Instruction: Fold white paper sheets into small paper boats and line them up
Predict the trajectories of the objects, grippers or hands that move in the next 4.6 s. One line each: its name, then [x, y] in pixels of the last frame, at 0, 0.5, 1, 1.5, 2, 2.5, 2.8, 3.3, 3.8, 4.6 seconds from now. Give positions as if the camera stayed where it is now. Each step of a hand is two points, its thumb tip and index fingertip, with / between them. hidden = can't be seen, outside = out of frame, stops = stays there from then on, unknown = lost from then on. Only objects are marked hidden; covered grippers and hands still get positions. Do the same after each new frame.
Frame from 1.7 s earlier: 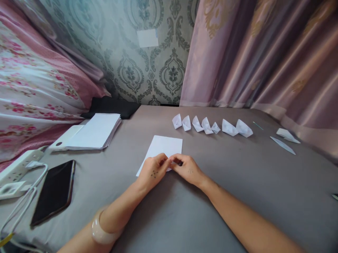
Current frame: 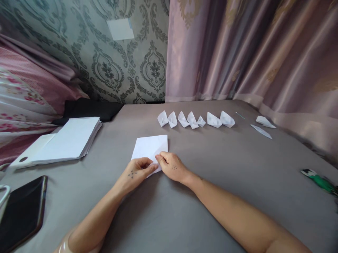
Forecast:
white paper sheet: [150, 150] [150, 149] [151, 151] [151, 151] [151, 151] [155, 151] [154, 154] [155, 158] [158, 150] [159, 149]
left hand: [160, 164]/[155, 171] [159, 164]/[153, 171] [158, 164]/[153, 171] [160, 165]/[153, 172] [158, 164]/[153, 169] [150, 170]/[150, 169] [144, 175]/[150, 173] [139, 179]/[151, 167] unknown
right hand: [156, 157]/[163, 165] [151, 163]/[156, 163] [155, 162]/[155, 163] [159, 161]/[157, 164] [156, 157]/[155, 161] [173, 141]/[173, 150] [168, 143]/[171, 154] [181, 161]/[165, 158] [178, 160]/[169, 160] [171, 152]/[168, 145]

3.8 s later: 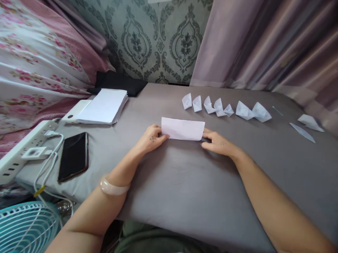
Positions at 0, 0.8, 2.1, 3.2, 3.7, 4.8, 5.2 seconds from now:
white paper sheet: [182, 130] [182, 130] [182, 125] [188, 138] [187, 133] stops
right hand: [202, 143]/[192, 141] [194, 134]/[192, 128] [203, 122]/[201, 119] [200, 135]/[195, 132] [203, 144]/[192, 139] [196, 136]/[189, 136] [196, 136]/[194, 127]

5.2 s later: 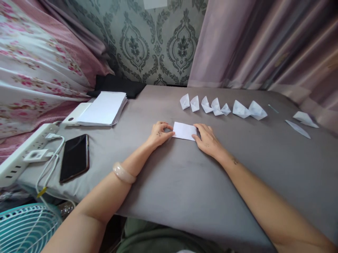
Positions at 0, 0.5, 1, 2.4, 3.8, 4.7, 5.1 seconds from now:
white paper sheet: [184, 131] [182, 133] [179, 139] [179, 135] [176, 134] [179, 133] [179, 133]
left hand: [173, 132]/[173, 130] [172, 136]/[177, 134] [169, 140]/[174, 140] [171, 144]/[176, 140] [179, 152]/[178, 149] [174, 137]/[173, 132] [173, 137]/[172, 131]
right hand: [194, 134]/[192, 126] [193, 135]/[186, 131] [193, 144]/[183, 145] [185, 139]/[192, 136] [184, 138]/[178, 137] [185, 141]/[180, 141] [182, 142]/[179, 139]

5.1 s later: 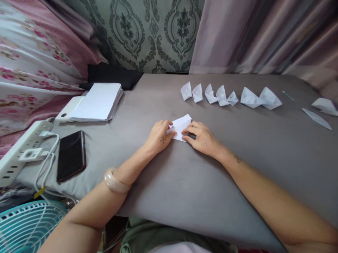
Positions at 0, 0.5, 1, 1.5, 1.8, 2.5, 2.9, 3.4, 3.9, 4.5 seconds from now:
left hand: [174, 132]/[173, 126] [188, 148]/[180, 140] [176, 133]/[180, 135] [180, 139]/[179, 135] [182, 132]/[177, 134] [179, 129]/[177, 118] [179, 128]/[177, 118] [179, 128]/[177, 118] [179, 128]/[180, 122] [173, 127]/[178, 126]
right hand: [184, 137]/[181, 133] [185, 136]/[177, 132] [182, 136]/[181, 132] [185, 133]/[182, 133] [186, 129]/[184, 130] [190, 127]/[193, 119] [190, 127]/[192, 119] [191, 127]/[192, 123] [190, 127]/[186, 125] [197, 130]/[193, 131]

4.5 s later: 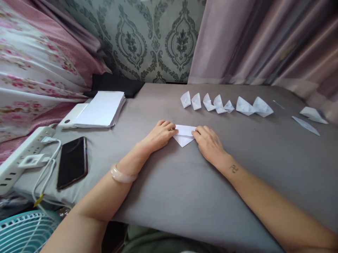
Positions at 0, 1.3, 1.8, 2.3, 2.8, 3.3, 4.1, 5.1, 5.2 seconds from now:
white paper sheet: [184, 135] [184, 135] [184, 134] [183, 135] [184, 127] [183, 130] stops
left hand: [174, 133]/[179, 132] [181, 131]/[174, 123] [177, 132]/[174, 124] [177, 129]/[175, 125] [174, 124]/[170, 124] [169, 132]/[170, 134] [171, 134]/[162, 138] [169, 134]/[163, 137] [169, 133]/[165, 133]
right hand: [198, 136]/[193, 137] [191, 132]/[198, 128] [195, 133]/[193, 123] [194, 132]/[192, 130] [194, 127]/[194, 124] [197, 133]/[195, 136] [197, 131]/[202, 137] [196, 132]/[202, 135] [197, 132]/[202, 133]

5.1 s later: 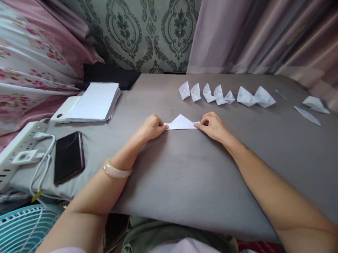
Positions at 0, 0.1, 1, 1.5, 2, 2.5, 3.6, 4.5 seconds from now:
white paper sheet: [181, 123] [181, 123] [180, 123] [183, 123] [188, 116] [197, 123] [197, 124] [186, 132]
left hand: [168, 127]/[161, 131] [167, 126]/[163, 126] [172, 141]/[173, 139] [174, 132]/[175, 132] [173, 120]/[175, 121] [188, 129]/[186, 130] [185, 128]/[193, 125] [184, 117]/[188, 114]
right hand: [195, 125]/[201, 127] [196, 125]/[201, 126] [183, 136]/[181, 129] [202, 128]/[198, 130] [208, 115]/[203, 114] [197, 116]/[196, 119] [194, 118]/[195, 122] [190, 123]/[184, 114]

